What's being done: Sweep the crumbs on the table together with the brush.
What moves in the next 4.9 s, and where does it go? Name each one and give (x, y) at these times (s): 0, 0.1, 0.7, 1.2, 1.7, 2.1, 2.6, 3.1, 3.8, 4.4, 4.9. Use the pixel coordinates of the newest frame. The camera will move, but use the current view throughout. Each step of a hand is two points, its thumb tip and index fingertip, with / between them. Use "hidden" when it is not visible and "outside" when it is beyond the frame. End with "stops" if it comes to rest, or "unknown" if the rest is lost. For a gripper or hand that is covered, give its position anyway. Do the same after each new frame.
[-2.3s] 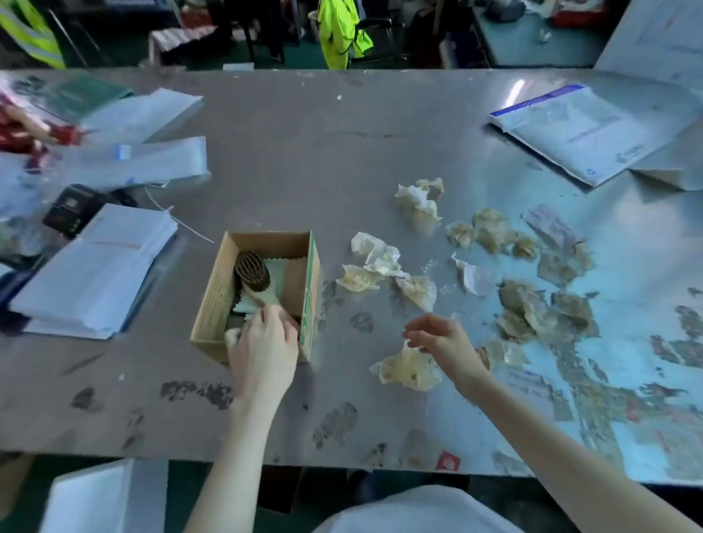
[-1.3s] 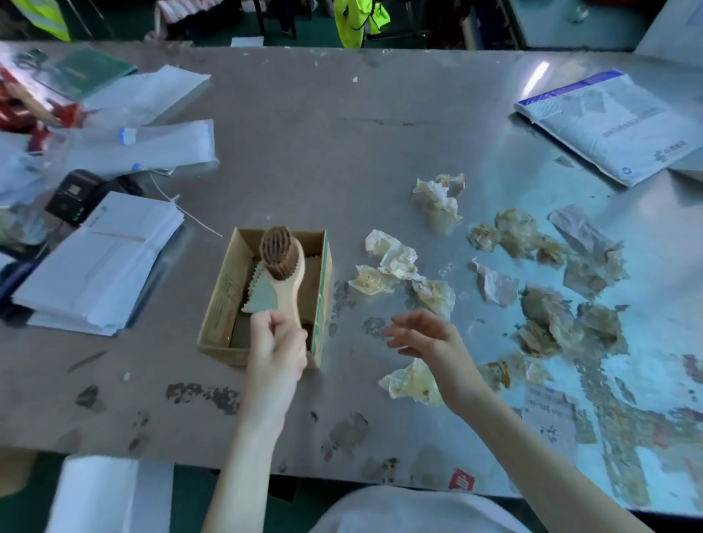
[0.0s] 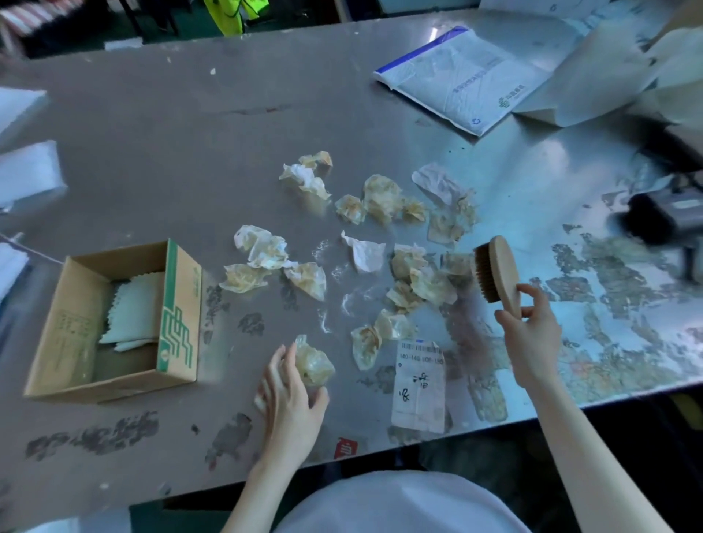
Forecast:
wooden brush: (503, 284) (494, 287) (414, 298) (418, 309) (391, 273) (391, 255) (361, 258) (346, 336) (363, 331) (365, 286) (384, 301)
bunch of crumpled stained tissues: (415, 291) (415, 291) (346, 300) (316, 328) (316, 328) (313, 329) (325, 332) (327, 359) (324, 352) (329, 354) (327, 369)
left hand: (324, 391)/(295, 347) (323, 391)/(298, 344) (333, 395)/(296, 343) (330, 390)/(288, 344) (330, 389)/(285, 346) (326, 388)/(283, 346) (318, 386)/(279, 347) (345, 403)/(294, 350) (336, 397)/(294, 347) (349, 403)/(298, 342) (343, 402)/(291, 343)
right hand: (502, 313)/(515, 284) (493, 317)/(504, 288) (424, 333)/(426, 301) (426, 341)/(427, 310) (406, 308)/(405, 274) (404, 286)/(404, 256) (382, 295)/(376, 259) (373, 361)/(360, 335) (386, 363)/(373, 330) (382, 316)/(376, 287) (398, 340)/(394, 302)

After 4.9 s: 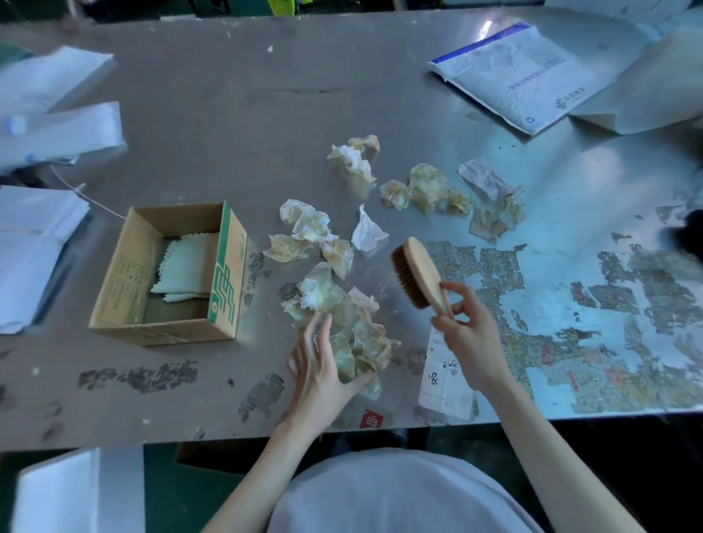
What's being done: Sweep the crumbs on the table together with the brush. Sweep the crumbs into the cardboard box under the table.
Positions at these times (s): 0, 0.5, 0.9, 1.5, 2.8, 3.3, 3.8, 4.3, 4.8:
wooden brush: (426, 284) (391, 332) (381, 335) (397, 340) (168, 504) (209, 439) (221, 425) (194, 461) outside
bunch of crumpled stained tissues: (359, 344) (357, 353) (357, 356) (366, 349) outside (196, 454) (213, 449) stops
left hand: (374, 375)/(330, 314) (378, 383)/(339, 314) (381, 378)/(338, 315) (362, 365)/(349, 305) (180, 531)/(113, 523) (207, 458)/(190, 445) (207, 454)/(206, 445) (171, 493)/(175, 481) outside
right hand: (436, 323)/(436, 285) (410, 370)/(399, 336) (398, 373)/(386, 342) (414, 373)/(400, 343) (195, 519)/(172, 502) (221, 446)/(211, 441) (230, 431)/(222, 423) (206, 471)/(193, 461) outside

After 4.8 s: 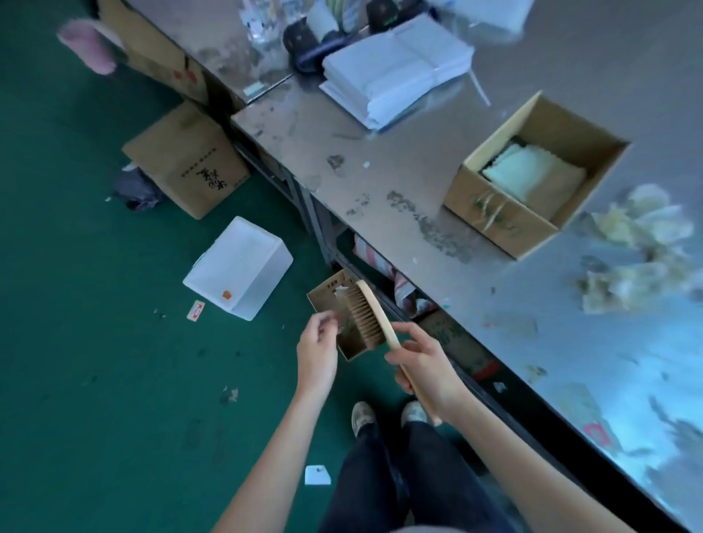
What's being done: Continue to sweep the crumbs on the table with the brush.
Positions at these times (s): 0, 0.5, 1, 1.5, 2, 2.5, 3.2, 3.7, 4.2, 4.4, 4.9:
wooden brush: (381, 329) (606, 343) outside outside outside (700, 275) outside outside (692, 338) outside (685, 278)
bunch of white and yellowish crumpled tissues: (654, 269) (654, 269) (654, 269) (662, 275) (648, 275) (645, 288) (639, 297) (645, 300) (643, 296) (639, 301) (627, 300)
left hand: (332, 322)/(340, 316) (507, 310)/(511, 302) (622, 325)/(614, 294) (617, 324)/(614, 280) (618, 321)/(615, 263) (628, 322)/(616, 266) (624, 338)/(623, 271) (628, 337)/(633, 275) (647, 352)/(621, 280) (650, 344)/(622, 280) (614, 334)/(617, 276)
right hand: (388, 359)/(381, 333) (591, 383)/(599, 352) outside outside outside outside outside outside (680, 386)/(702, 349) outside (698, 316)/(697, 285)

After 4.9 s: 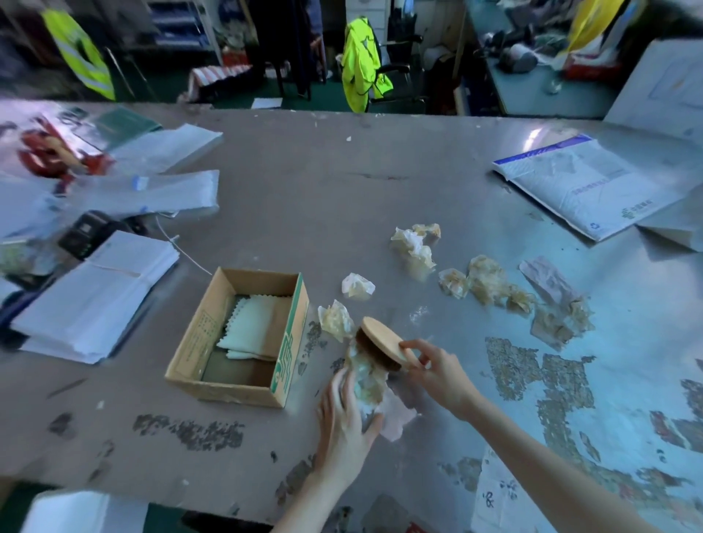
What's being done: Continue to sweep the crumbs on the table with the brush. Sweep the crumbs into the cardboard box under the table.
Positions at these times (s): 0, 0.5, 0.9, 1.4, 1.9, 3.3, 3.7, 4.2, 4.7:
wooden brush: (389, 347) (395, 379) (398, 387) (404, 385) (407, 396) (402, 411) (336, 472) outside outside
bunch of white and yellowish crumpled tissues: (372, 385) (370, 401) (369, 403) (369, 397) (368, 419) (356, 412) (286, 494) outside outside
left hand: (382, 419)/(356, 371) (381, 414)/(348, 367) (371, 418)/(353, 372) (361, 403)/(356, 363) (374, 428)/(354, 385) (360, 432)/(341, 378) (300, 513)/(259, 461) outside outside
right hand: (411, 372)/(399, 346) (409, 404)/(398, 380) (413, 418)/(401, 393) (414, 415)/(404, 386) (424, 424)/(412, 397) (419, 448)/(406, 415) (363, 507)/(342, 476) outside outside

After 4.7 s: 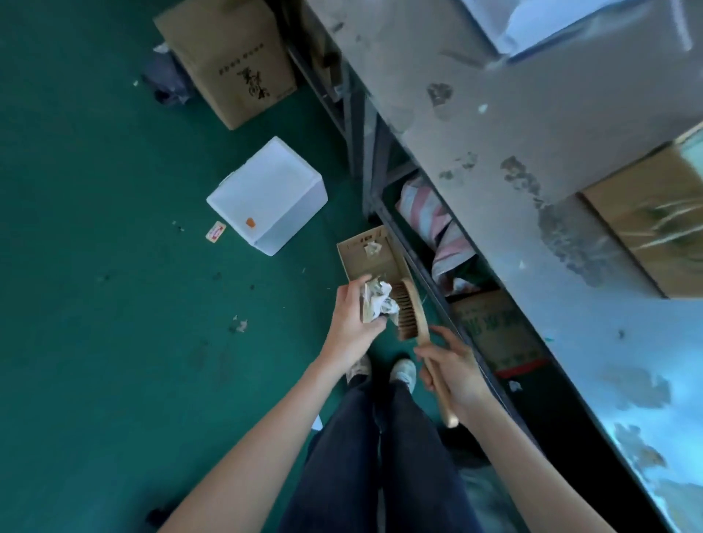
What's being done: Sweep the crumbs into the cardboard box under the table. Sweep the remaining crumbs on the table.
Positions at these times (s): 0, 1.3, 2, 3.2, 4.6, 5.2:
wooden brush: (417, 325) (407, 306) (593, 403) outside outside outside
bunch of white and yellowish crumpled tissues: (379, 300) (381, 272) hidden hidden hidden hidden
left hand: (385, 321)/(374, 280) (354, 292)/(365, 291) (457, 308)/(472, 307) outside outside outside
right hand: (416, 352)/(416, 330) (405, 327)/(404, 314) (573, 451)/(588, 405) outside outside outside

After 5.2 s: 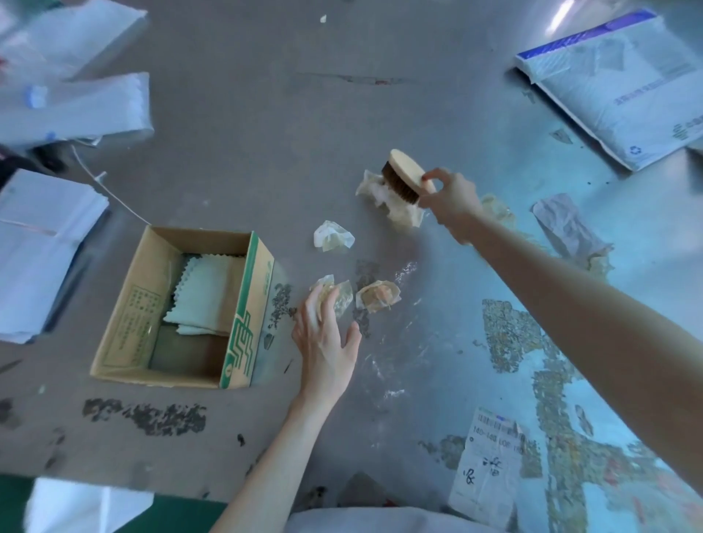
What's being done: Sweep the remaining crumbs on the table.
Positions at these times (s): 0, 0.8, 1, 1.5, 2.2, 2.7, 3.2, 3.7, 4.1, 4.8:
wooden brush: (413, 181) (384, 315) (383, 274) (359, 326) (325, 301) (422, 308) (388, 367) (379, 388) (370, 403) (279, 497)
bunch of crumpled tissue scraps: (388, 198) (345, 337) (341, 332) (340, 351) (342, 351) (362, 354) (352, 350) (340, 357) (322, 368) (231, 473)
left hand: (352, 324)/(339, 290) (362, 369)/(320, 326) (354, 374)/(316, 335) (365, 389)/(314, 341) (365, 399)/(321, 357) (363, 401)/(315, 348) (381, 394)/(332, 334) (348, 393)/(335, 352) (334, 402)/(320, 362) (253, 507)/(213, 477)
right hand: (426, 204)/(421, 180) (414, 338)/(392, 311) (410, 304)/(395, 271) (385, 357)/(370, 322) (357, 316)/(329, 288) (449, 346)/(433, 305) (403, 407)/(399, 364) (396, 422)/(386, 382) (392, 441)/(374, 398) outside/(283, 485)

